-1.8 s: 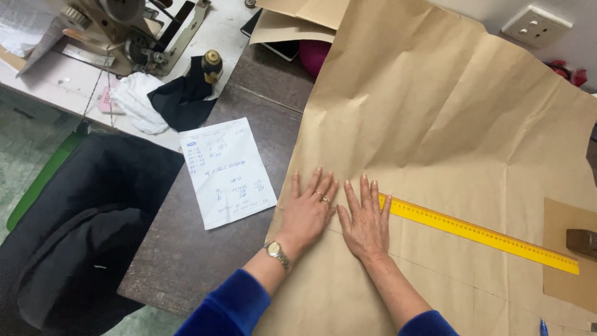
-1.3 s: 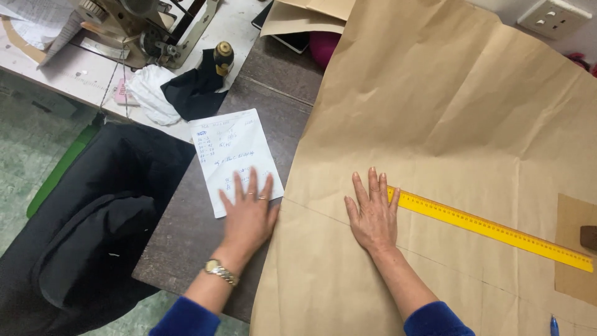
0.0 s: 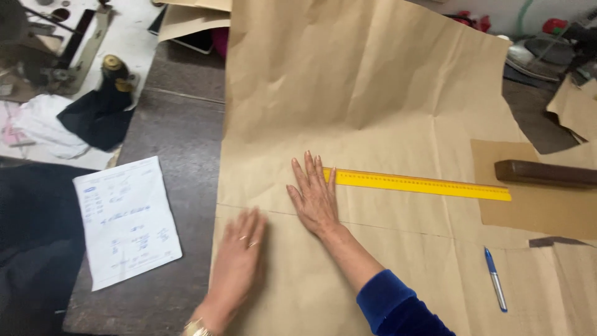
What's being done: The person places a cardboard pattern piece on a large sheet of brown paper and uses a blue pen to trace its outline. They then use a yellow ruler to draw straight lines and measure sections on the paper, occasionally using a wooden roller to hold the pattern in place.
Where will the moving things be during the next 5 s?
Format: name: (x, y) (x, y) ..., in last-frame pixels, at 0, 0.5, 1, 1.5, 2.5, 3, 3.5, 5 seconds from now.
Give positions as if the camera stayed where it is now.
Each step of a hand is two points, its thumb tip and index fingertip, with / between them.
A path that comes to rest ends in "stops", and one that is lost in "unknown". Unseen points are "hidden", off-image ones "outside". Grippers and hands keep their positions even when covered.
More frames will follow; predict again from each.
yellow ruler: (417, 185) (417, 185) (417, 185) (416, 187) (342, 186) (329, 184) (341, 186) (338, 170)
blue pen: (495, 279) (494, 260) (492, 255) (424, 186) (398, 178) (442, 208) (456, 214) (443, 199)
left hand: (246, 250)/(260, 217) (261, 215)/(258, 188) (267, 214)/(263, 189) (260, 212)/(256, 190) (261, 214)/(255, 187) (265, 209)/(256, 182) (253, 206)/(254, 188) (258, 200)/(245, 173)
right hand: (290, 188)/(295, 161) (486, 258)/(493, 249) (482, 264)/(483, 247) (417, 203)/(406, 182) (386, 171)/(380, 156) (445, 190)/(439, 179) (444, 200)/(444, 193) (428, 199)/(437, 187)

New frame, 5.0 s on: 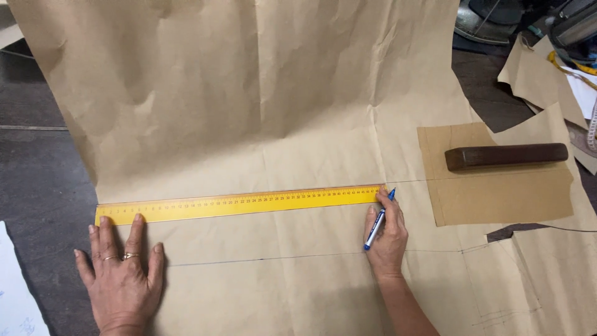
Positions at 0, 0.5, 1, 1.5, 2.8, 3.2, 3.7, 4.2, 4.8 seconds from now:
yellow ruler: (244, 204) (245, 203) (251, 205) (254, 204) (254, 204) (245, 205) (244, 205) (249, 205) (260, 203)

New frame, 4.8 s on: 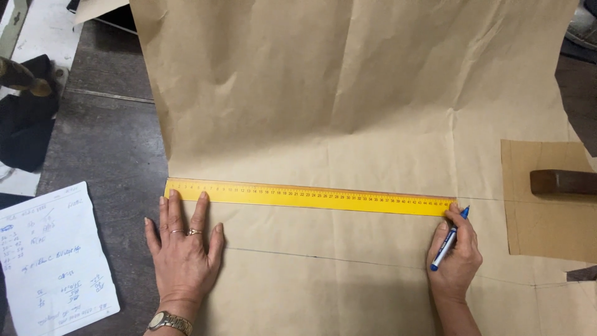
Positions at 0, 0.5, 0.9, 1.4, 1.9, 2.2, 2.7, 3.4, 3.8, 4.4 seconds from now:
blue pen: (449, 240) (449, 239) (449, 239) (449, 239) (449, 240) (449, 240) (290, 180) (199, 160) (198, 162) (317, 169)
left hand: (220, 228)/(203, 194) (219, 228)/(203, 194) (219, 229)/(204, 194) (216, 224)/(205, 194) (243, 239)/(224, 195) (253, 244)/(241, 198) (255, 241)/(241, 196) (257, 238)/(217, 197) (256, 238)/(215, 198) (253, 239)/(238, 193)
right hand: (442, 224)/(450, 212) (442, 224)/(451, 211) (443, 223)/(451, 211) (447, 224)/(450, 213) (449, 225)/(448, 215) (447, 225)/(448, 215) (263, 171)/(257, 160) (177, 168)/(178, 164) (178, 170)/(179, 165) (295, 175)/(296, 172)

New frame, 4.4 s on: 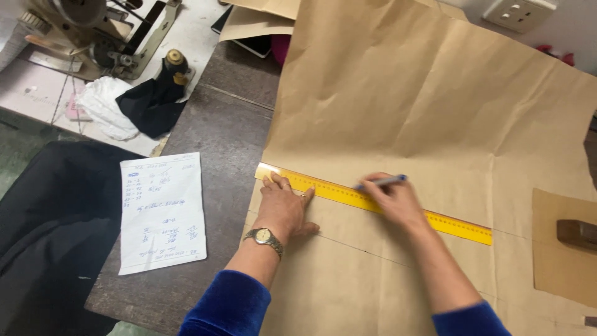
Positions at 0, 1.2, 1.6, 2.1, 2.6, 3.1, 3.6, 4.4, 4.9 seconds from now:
yellow ruler: (373, 203) (354, 211) (352, 228) (352, 277) (359, 335) outside outside outside outside
blue pen: (382, 182) outside outside outside outside outside outside outside outside
left hand: (321, 228)/(311, 190) (321, 197)/(318, 191) (334, 244)/(328, 218) (347, 282)/(326, 281) (343, 325)/(322, 322) outside outside outside outside/(516, 331)
right hand: (364, 183)/(362, 182) (486, 333)/(479, 316) (484, 330)/(475, 312) (488, 333)/(481, 317) outside outside outside outside outside

